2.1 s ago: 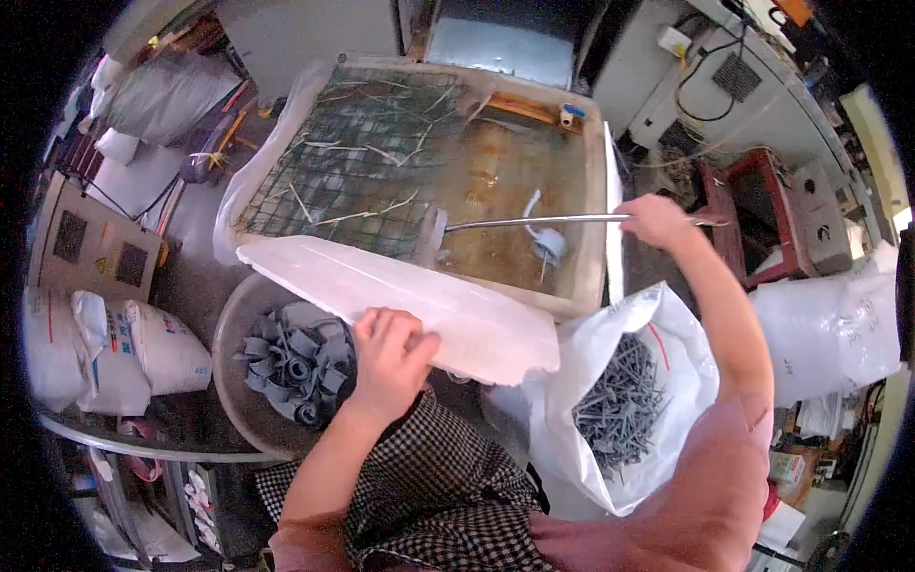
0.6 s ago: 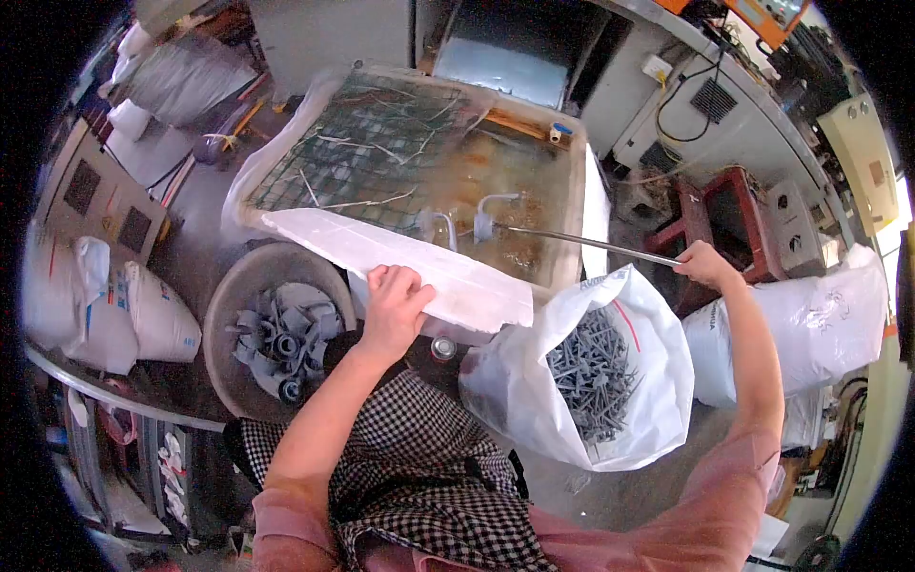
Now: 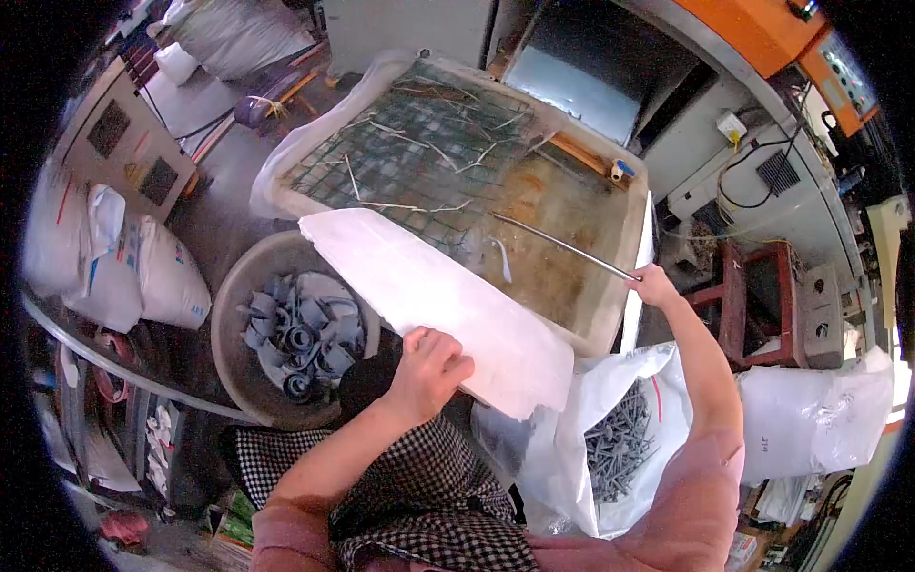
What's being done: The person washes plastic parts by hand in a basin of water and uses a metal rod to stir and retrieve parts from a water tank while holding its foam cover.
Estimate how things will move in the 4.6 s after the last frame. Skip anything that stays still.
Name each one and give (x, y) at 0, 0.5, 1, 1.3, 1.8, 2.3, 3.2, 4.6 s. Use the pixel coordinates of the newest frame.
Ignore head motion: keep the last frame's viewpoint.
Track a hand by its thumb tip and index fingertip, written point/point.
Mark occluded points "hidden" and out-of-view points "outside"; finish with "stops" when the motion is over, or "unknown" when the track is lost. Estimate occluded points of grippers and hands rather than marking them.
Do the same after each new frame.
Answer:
white foam board: (440, 307) (439, 318) (449, 329) (446, 322) (448, 317) (440, 320) (438, 324) (447, 327)
long metal rod: (579, 252) (629, 252) (640, 282) (601, 282) (563, 274) (572, 275) (579, 261) (572, 286)
grey plastic part with curved handle: (488, 255) (491, 255) (506, 282) (497, 276) (484, 263) hidden hidden hidden
left hand: (457, 369)/(463, 367) (448, 385)/(457, 376) (444, 389)/(458, 376) (442, 383)/(456, 373) (443, 377)/(454, 368) (438, 386)/(448, 379) (436, 393)/(447, 383) (445, 391)/(458, 379)
right hand: (628, 283)/(630, 277) (691, 281)/(690, 271) (722, 310)/(718, 299) (664, 301)/(662, 294) (614, 301)/(614, 295) (617, 293)/(616, 287) (627, 284)/(628, 276) (610, 301)/(609, 293)

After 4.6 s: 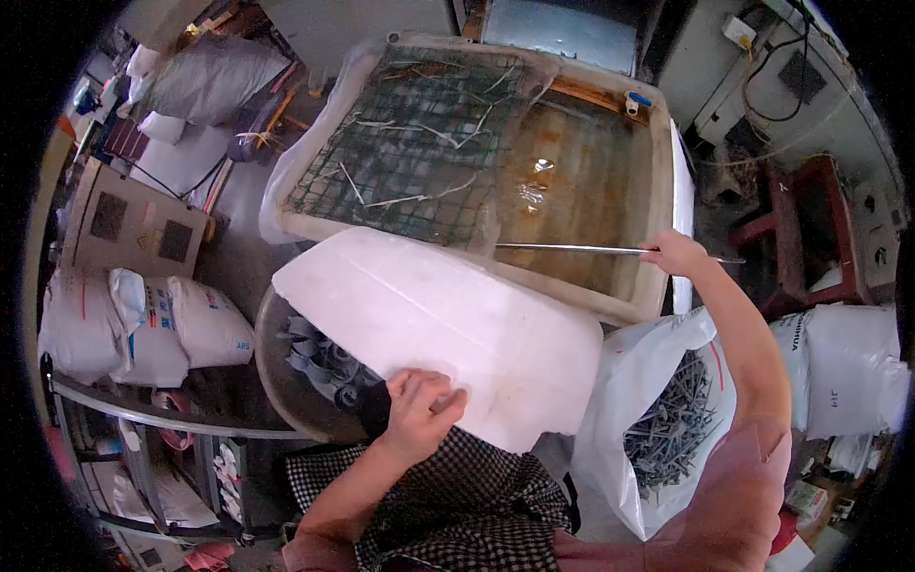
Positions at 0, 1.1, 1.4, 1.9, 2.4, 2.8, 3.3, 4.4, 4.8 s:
long metal rod: (600, 249) (564, 231) (586, 233) (569, 228) (597, 231) (610, 247) (571, 227) (569, 230) (589, 248)
left hand: (455, 406)/(464, 394) (454, 404)/(461, 392) (448, 406)/(454, 395) (452, 403)/(459, 395) (448, 406)/(454, 398) (449, 407)/(455, 396) (446, 397)/(453, 390) (438, 399)/(448, 393) (430, 405)/(439, 398)
right hand: (646, 260)/(645, 249) (591, 241)/(589, 234) (640, 246)/(637, 237) (626, 244)/(623, 236) (662, 245)/(660, 236) (687, 265)/(681, 258) (625, 249)/(626, 243) (623, 249)/(621, 244) (666, 261)/(671, 267)

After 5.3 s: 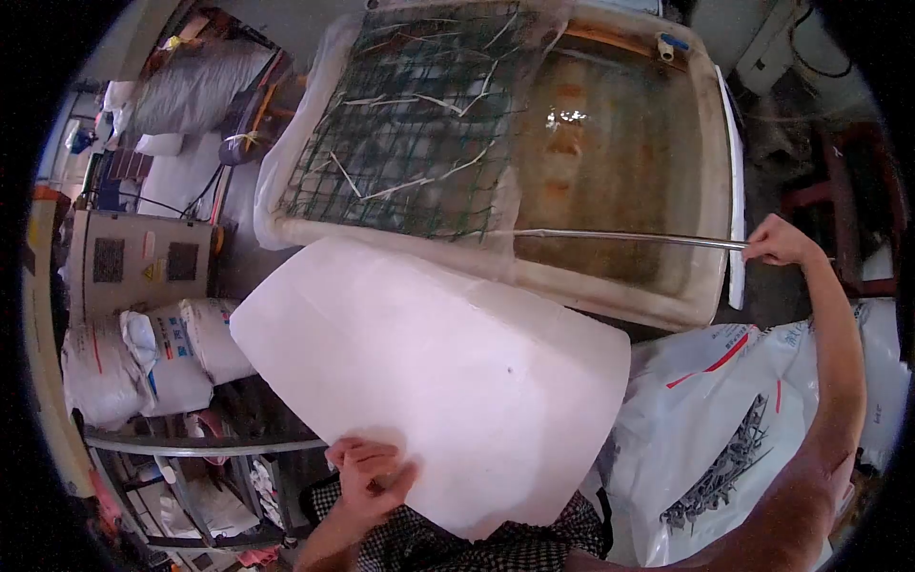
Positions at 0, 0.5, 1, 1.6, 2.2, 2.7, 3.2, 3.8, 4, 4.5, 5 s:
white foam board: (440, 382) (441, 382) (432, 384) (424, 382) (426, 387) (485, 295) (493, 240) (495, 226) stops
long metal rod: (643, 237) (619, 235) (592, 202) (591, 203) (580, 214) hidden hidden hidden hidden hidden hidden
bunch of grey plastic parts: hidden hidden hidden hidden hidden hidden hidden (401, 356) (394, 361) (338, 373) (287, 391)
left hand: (410, 470)/(414, 470) (415, 463)/(420, 470) (413, 469)/(422, 469) (422, 474)/(425, 471) (425, 485)/(424, 480) (413, 475)/(304, 469) (341, 446)/(333, 435) (397, 370)/(398, 354) (365, 379)/(360, 372) (274, 397)/(283, 388) (259, 419)/(268, 418)
right hand: (747, 256)/(750, 259) (704, 250)/(708, 256) (664, 219)/(669, 213) (629, 214)/(633, 207) (619, 222)/(626, 216) (706, 254)/(709, 248) (239, 276)/(211, 245) (418, 320)/(401, 312) (419, 319)/(409, 311) (431, 347)/(430, 338) (329, 381)/(324, 356)

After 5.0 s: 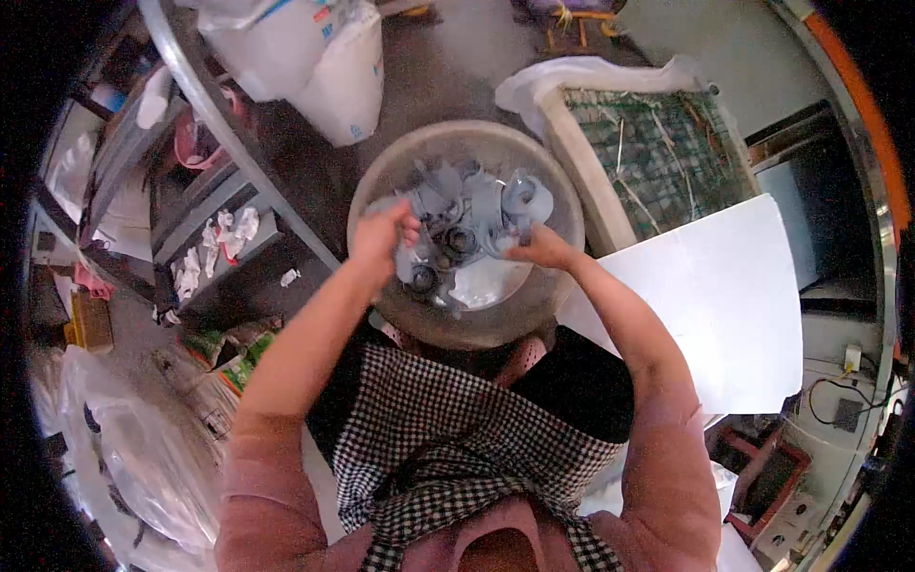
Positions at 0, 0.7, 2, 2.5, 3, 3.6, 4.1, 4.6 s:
bunch of grey plastic parts: (460, 214) (446, 190) (485, 215) (496, 213) (488, 208) (57, 401) hidden hidden
left hand: (406, 201)/(410, 210) (474, 206)/(453, 200) (507, 297)/(491, 274) (519, 309)/(496, 278) (514, 288)/(499, 249) (84, 424)/(83, 418) (304, 265)/(304, 258) (465, 305)/(447, 310)
right hand: (507, 255)/(511, 229) (543, 176)/(511, 202) (504, 222)/(505, 202) (510, 224)/(517, 204) (584, 190)/(609, 181) (550, 209)/(560, 201) (442, 282)/(464, 261) (469, 261)/(473, 248)

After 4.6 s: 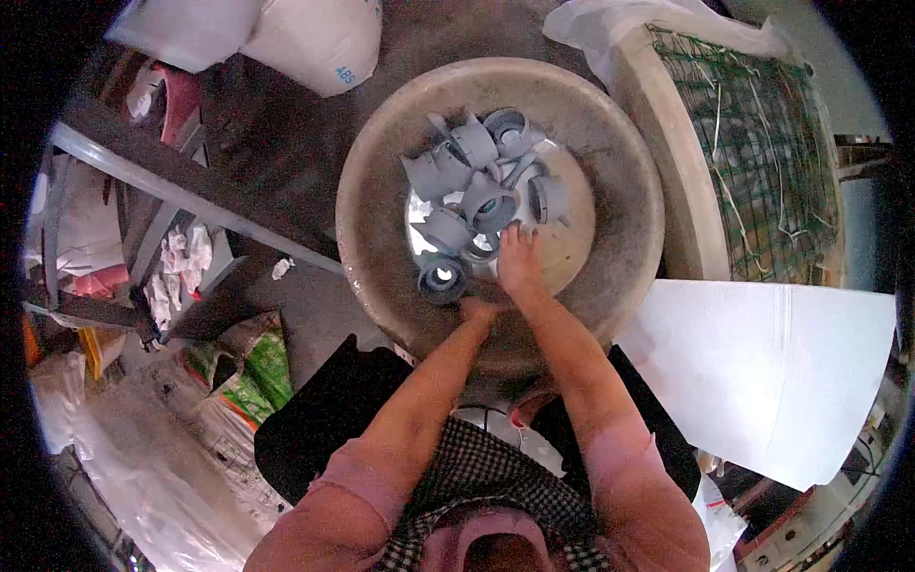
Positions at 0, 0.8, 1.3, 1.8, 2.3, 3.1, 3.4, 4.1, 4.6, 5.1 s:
bunch of grey plastic parts: (479, 222) (464, 194) (490, 277) (470, 263) (436, 270) (550, 299) (526, 270) (537, 295) (523, 289) (513, 296)
left hand: (495, 295)/(474, 296) (444, 278)/(474, 287) (523, 462)/(520, 376) (553, 471)/(553, 368) (578, 432)/(547, 381) (595, 456)/(613, 396) (608, 400)/(594, 367) (587, 506)/(634, 385) (584, 481)/(612, 385) (531, 520)/(555, 409)
right hand: (503, 253)/(509, 233) (504, 297)/(538, 251) (648, 440)/(595, 409) (554, 430)/(570, 340) (644, 465)/(690, 419) (516, 414)/(593, 326) (713, 408)/(678, 382) (638, 408)/(596, 361) (621, 436)/(605, 393) (737, 465)/(677, 380)

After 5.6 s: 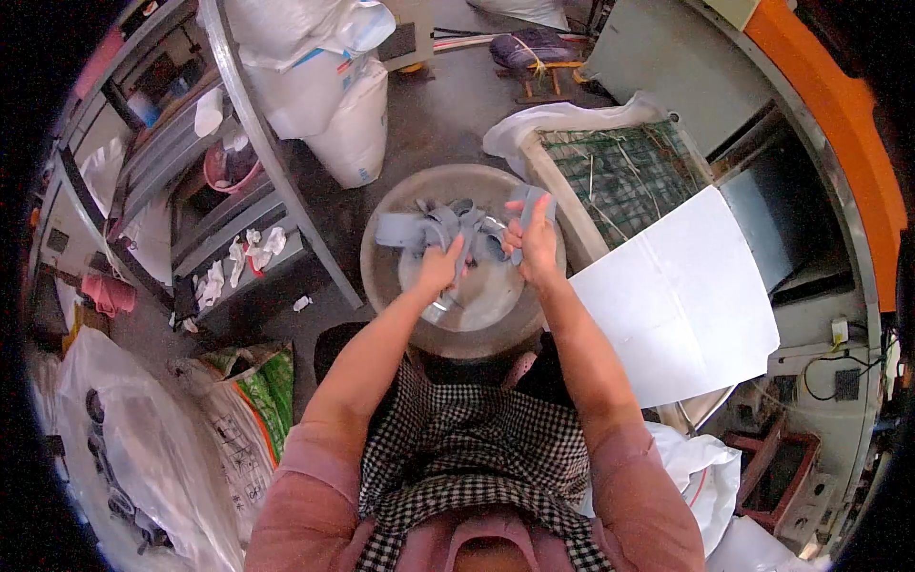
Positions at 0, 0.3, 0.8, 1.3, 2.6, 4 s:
white foam board: (675, 303) (675, 303) (675, 303) (675, 303) (670, 313) (635, 343)
bunch of grey plastic parts: (455, 229) (457, 234) (404, 261) (164, 391) hidden hidden
grey plastic part with curved handle: hidden hidden hidden hidden (721, 413) (648, 318)
left hand: (460, 236)/(465, 260) (451, 257)/(444, 273) (378, 241)/(408, 241) (185, 387)/(203, 395) (749, 347)/(782, 329) (712, 374)/(715, 371)
right hand: (549, 194)/(509, 205) (534, 200)/(489, 220) (473, 247)/(399, 283) (468, 285)/(422, 296) (759, 374)/(737, 373) (652, 403)/(656, 403)

